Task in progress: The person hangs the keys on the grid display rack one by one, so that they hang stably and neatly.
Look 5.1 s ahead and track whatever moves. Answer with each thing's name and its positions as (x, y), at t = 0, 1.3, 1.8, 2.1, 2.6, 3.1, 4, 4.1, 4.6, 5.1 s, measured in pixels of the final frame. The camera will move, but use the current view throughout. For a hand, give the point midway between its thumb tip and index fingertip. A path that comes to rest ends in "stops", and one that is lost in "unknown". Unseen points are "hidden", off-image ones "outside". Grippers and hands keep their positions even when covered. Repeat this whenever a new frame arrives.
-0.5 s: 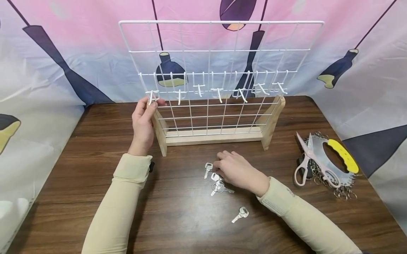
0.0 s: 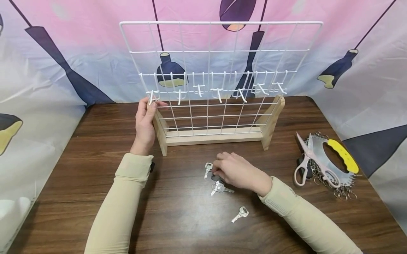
silver key with ring: (217, 178) (200, 166) (185, 147) (174, 141) (157, 128) (148, 121) (148, 118) (148, 118) (153, 113) (156, 111)
right hand: (211, 175) (194, 162) (179, 141) (170, 133) (155, 121) (149, 112) (147, 109) (147, 109) (149, 110) (172, 129)

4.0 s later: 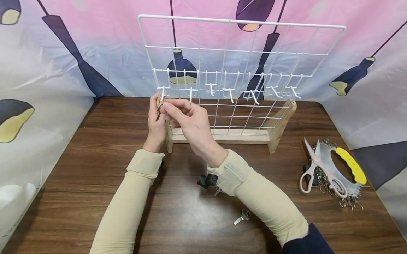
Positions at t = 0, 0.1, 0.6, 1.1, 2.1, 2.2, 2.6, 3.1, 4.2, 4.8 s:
silver key with ring: (158, 114) (159, 114) (163, 108) (166, 107) stops
silver key with ring: (213, 169) (213, 169) (213, 169) (213, 169) (211, 169) (211, 169) (211, 170) (210, 171) (207, 166) (198, 147)
right hand: (159, 104) (158, 104) (161, 106) (181, 126) (209, 172) (210, 172) (212, 169) (211, 169) (203, 161) (194, 141)

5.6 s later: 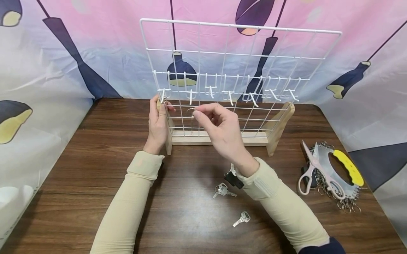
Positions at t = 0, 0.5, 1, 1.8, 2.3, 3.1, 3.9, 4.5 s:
right hand: (190, 113) (189, 108) (189, 108) (192, 108) (198, 115) (213, 162) (221, 175) (221, 177)

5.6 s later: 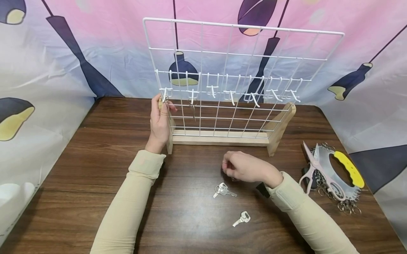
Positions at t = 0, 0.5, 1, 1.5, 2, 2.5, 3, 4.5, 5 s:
silver key with ring: (225, 172) (217, 159) (211, 138) (210, 119) (208, 112) (208, 110) (209, 109) (212, 105) (212, 105)
right hand: (221, 171) (213, 155) (210, 130) (212, 112) (211, 106) (211, 103) (211, 102) (214, 176) (212, 191)

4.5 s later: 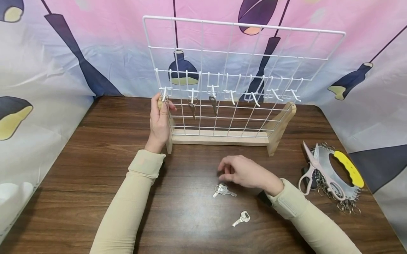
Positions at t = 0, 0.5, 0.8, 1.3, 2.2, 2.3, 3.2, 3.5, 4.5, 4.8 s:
silver key with ring: (227, 191) (224, 190) (224, 190) (224, 191) (223, 191) (224, 191) (223, 190) (223, 188) (223, 176) (223, 164)
right hand: (214, 176) (212, 191) (213, 192) (213, 192) (213, 192) (213, 192) (213, 192) (214, 191) (220, 171) (222, 159)

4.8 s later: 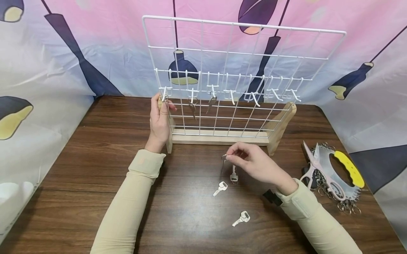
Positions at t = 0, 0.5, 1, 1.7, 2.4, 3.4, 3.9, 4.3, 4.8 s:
silver key with ring: (223, 164) (230, 143) (231, 128) (230, 118) (232, 115) (230, 110) stops
right hand: (222, 159) (231, 138) (234, 122) (232, 112) (231, 110) (227, 172) (230, 182) (232, 182) (232, 179)

